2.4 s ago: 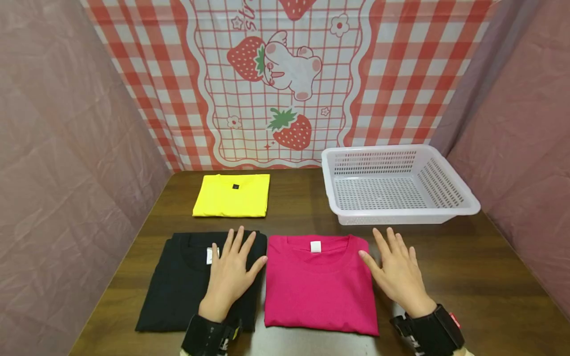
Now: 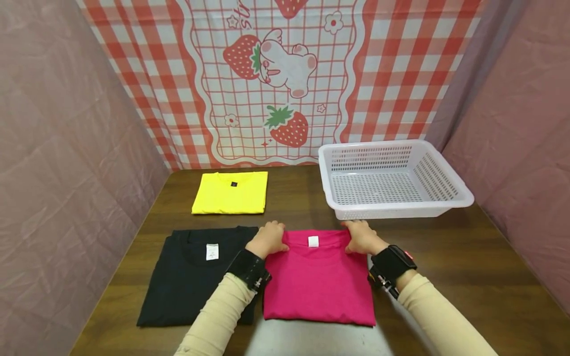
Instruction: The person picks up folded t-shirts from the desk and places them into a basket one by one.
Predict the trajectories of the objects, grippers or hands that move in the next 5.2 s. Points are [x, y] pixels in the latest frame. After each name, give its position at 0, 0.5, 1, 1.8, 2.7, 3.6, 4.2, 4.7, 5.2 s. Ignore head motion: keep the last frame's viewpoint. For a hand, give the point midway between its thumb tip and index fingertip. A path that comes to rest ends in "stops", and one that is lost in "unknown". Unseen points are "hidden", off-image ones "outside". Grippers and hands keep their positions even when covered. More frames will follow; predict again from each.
folded pink t-shirt: [319, 276] [319, 276] [319, 276] [330, 276] [330, 275] [330, 275] [333, 267] [343, 247] [360, 222]
left hand: [292, 239] [292, 242] [289, 238] [292, 241] [293, 256] [295, 251] [296, 247] [304, 228] [316, 204]
right hand: [349, 238] [352, 244] [354, 241] [364, 243] [368, 255] [369, 255] [374, 249] [388, 230] [405, 207]

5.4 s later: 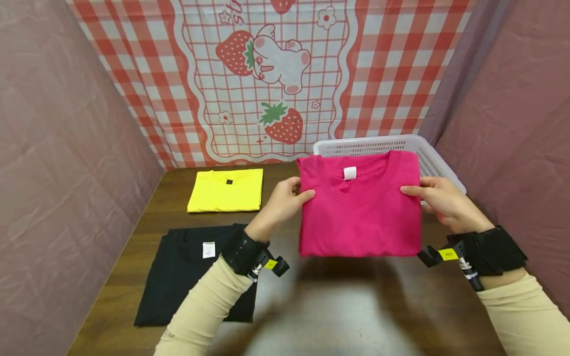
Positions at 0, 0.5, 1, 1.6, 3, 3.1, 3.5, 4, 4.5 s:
folded pink t-shirt: [360, 205] [370, 181] [381, 155] [387, 154] [372, 176] [373, 177] [371, 178] [370, 178] [368, 181]
left hand: [318, 187] [331, 164] [344, 140] [352, 146] [347, 172] [347, 173] stops
right hand: [402, 188] [412, 162] [424, 135] [428, 139] [406, 174] [404, 176] [398, 180] [399, 175] [401, 172]

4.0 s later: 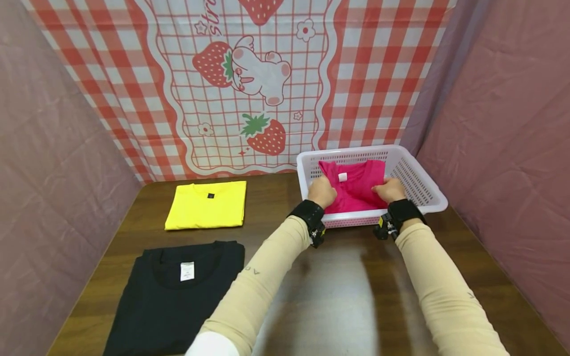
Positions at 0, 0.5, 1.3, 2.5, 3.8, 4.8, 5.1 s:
left hand: [336, 187] [335, 185] [340, 203] [346, 191] [183, 238] [157, 254] [156, 257]
right hand: [382, 185] [384, 182] [366, 193] [363, 191] [237, 242] [226, 247] [225, 247]

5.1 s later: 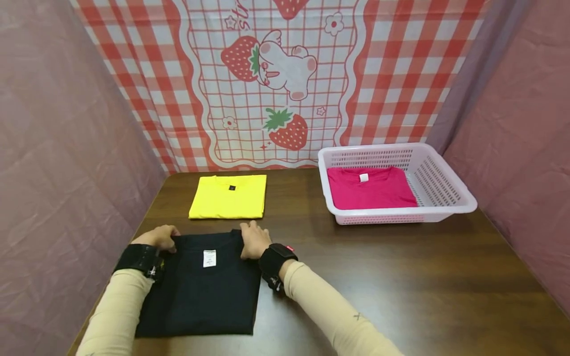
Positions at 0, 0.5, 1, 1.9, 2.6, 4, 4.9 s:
folded black t-shirt: [202, 283] [202, 283] [202, 283] [208, 283] [269, 283] [322, 289] [323, 287]
left hand: [181, 244] [184, 240] [172, 253] [185, 245] [237, 245] [273, 261] [272, 256]
right hand: [247, 238] [253, 243] [254, 243] [260, 245] [315, 246] [371, 261] [377, 265]

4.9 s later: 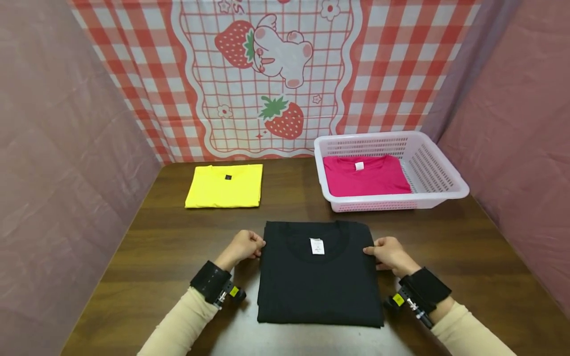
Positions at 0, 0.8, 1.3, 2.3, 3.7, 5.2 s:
folded black t-shirt: [319, 274] [319, 274] [319, 273] [320, 269] [372, 200] [384, 150]
left hand: [269, 245] [274, 255] [275, 256] [274, 244] [321, 178] [346, 137]
right hand: [372, 252] [366, 259] [365, 259] [366, 255] [424, 185] [438, 128]

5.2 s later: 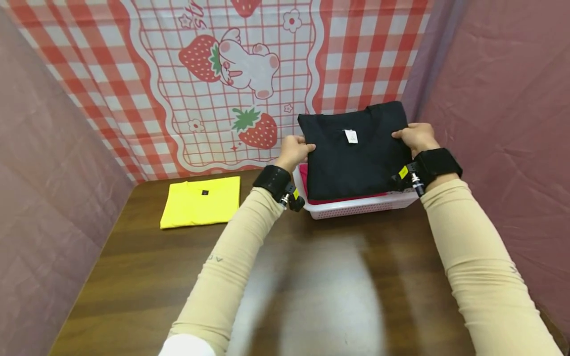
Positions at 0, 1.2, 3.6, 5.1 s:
folded black t-shirt: [355, 154] [345, 173] [343, 179] [343, 179]
left hand: [318, 144] [315, 169] [326, 189] [322, 178]
right hand: [404, 130] [383, 159] [370, 182] unknown

